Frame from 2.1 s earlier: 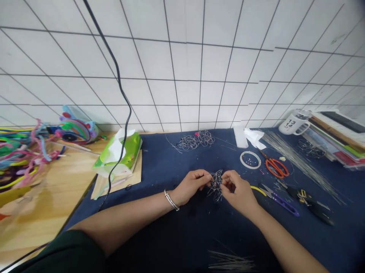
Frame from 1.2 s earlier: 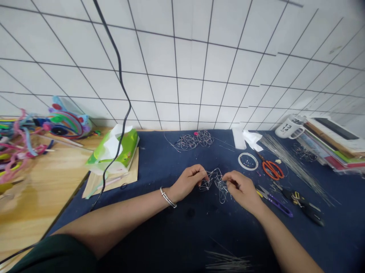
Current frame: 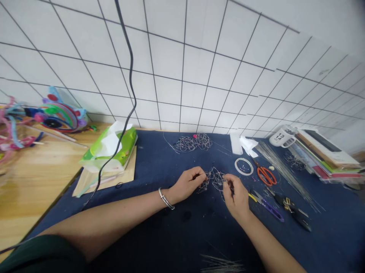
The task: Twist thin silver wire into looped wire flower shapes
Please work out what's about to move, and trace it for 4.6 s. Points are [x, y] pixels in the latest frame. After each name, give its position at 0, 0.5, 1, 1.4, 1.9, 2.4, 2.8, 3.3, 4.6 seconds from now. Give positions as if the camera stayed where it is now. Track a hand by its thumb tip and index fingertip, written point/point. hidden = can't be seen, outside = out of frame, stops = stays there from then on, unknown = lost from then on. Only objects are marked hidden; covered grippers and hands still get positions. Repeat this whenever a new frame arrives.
looped silver wire flower: [214, 180] [211, 181] [211, 180] [212, 181] [215, 181] [216, 182] [217, 182] [217, 182] [215, 188]
right hand: [226, 185]/[225, 178] [226, 186]/[218, 179] [221, 186]/[220, 181] [226, 184]/[223, 175] [229, 180]/[229, 172] [229, 179]/[229, 176] [231, 179]/[230, 174] [229, 181]/[230, 173] [227, 181]/[225, 187]

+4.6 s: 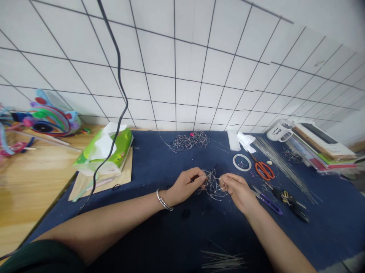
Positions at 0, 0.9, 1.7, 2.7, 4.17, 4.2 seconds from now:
right hand: [224, 177]/[223, 184] [232, 183]/[230, 184] [229, 177]/[228, 179] [223, 186]/[228, 190] [224, 184]/[224, 187] [225, 184]/[224, 186]

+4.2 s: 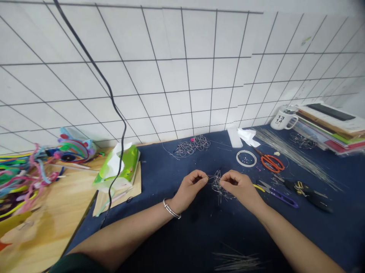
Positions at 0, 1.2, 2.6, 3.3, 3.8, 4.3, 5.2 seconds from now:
looped silver wire flower: [218, 186] [211, 179] [214, 179] [212, 179] [212, 178] [215, 185] [207, 178]
left hand: [208, 179]/[209, 179] [206, 181]/[205, 184] [207, 177]/[208, 177] [200, 168]/[200, 171] [203, 169]/[203, 172] [214, 184]/[216, 184] [203, 174]/[205, 174]
right hand: [223, 182]/[223, 184] [219, 183]/[221, 183] [221, 182]/[219, 182] [228, 179]/[226, 180] [226, 181]/[224, 183] [220, 183]/[214, 181] [211, 192]/[207, 177]

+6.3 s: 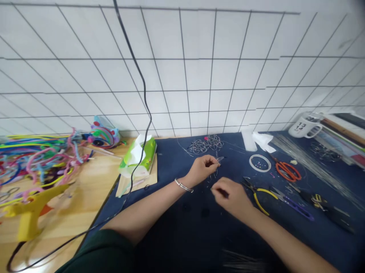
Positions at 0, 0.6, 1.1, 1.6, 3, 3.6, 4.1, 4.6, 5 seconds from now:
looped silver wire flower: [216, 168] [230, 174] [232, 177] [230, 183] [228, 181] [226, 184] [232, 188] [226, 191] [226, 194]
left hand: [218, 166]/[219, 165] [229, 177]/[230, 177] [230, 181]/[232, 181] [228, 180]/[231, 181] [219, 176]/[222, 172] [218, 180]/[221, 180] [227, 191]/[229, 191] [229, 179]/[234, 173] [230, 185]/[230, 186]
right hand: [217, 190]/[214, 193] [236, 180]/[232, 182] [238, 182]/[234, 183] [236, 183]/[233, 185] [240, 177]/[238, 179] [233, 182]/[231, 183] [239, 182]/[237, 182] [231, 190]/[228, 191] [235, 185]/[232, 187]

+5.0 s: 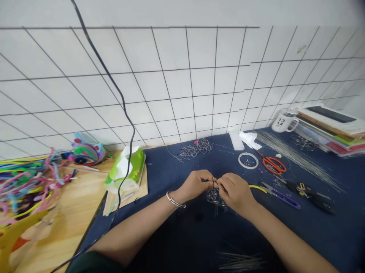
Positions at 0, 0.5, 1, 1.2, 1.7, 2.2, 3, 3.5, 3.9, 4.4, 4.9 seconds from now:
looped silver wire flower: [214, 195] [213, 196] [214, 200] [217, 193] [216, 193] [217, 188] [212, 188] [218, 194] [220, 189] [216, 190] [213, 194]
left hand: [217, 185]/[217, 187] [210, 184]/[211, 188] [214, 188]/[214, 193] [218, 185]/[220, 188] [216, 181]/[215, 180] [213, 176]/[212, 176] [216, 178]/[215, 179] [220, 185]/[220, 179] [219, 184]/[217, 182] [217, 185]/[215, 182] [221, 187]/[218, 188]
right hand: [222, 184]/[220, 186] [220, 185]/[216, 185] [223, 186]/[221, 190] [226, 184]/[224, 186] [221, 185]/[219, 183] [221, 185]/[221, 189] [217, 187]/[218, 187] [221, 183]/[220, 185] [223, 180]/[222, 182] [221, 181]/[218, 182] [231, 177]/[228, 179]

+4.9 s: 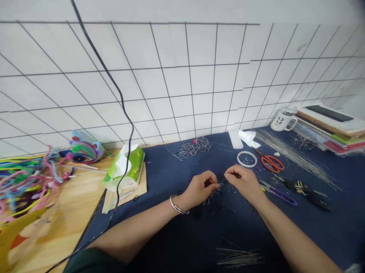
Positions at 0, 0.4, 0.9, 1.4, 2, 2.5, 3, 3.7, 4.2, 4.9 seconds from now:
looped silver wire flower: [212, 192] [213, 194] [214, 175] [215, 183] [213, 187] [213, 191] [213, 191] [215, 188] [218, 186] [215, 188]
left hand: [219, 185]/[217, 185] [221, 186]/[223, 190] [216, 177]/[217, 178] [214, 175]/[214, 179] [213, 177]/[213, 179] [215, 182]/[213, 182] [215, 182]/[214, 180] [213, 181]/[214, 180] [215, 184]/[218, 183] [216, 181]/[213, 176]
right hand: [229, 175]/[226, 177] [229, 178]/[225, 181] [218, 185]/[213, 185] [219, 182]/[215, 181] [219, 180]/[215, 182] [219, 181]/[217, 186] [219, 181]/[216, 184] [222, 182]/[219, 183] [225, 184]/[221, 185] [222, 181]/[221, 184]

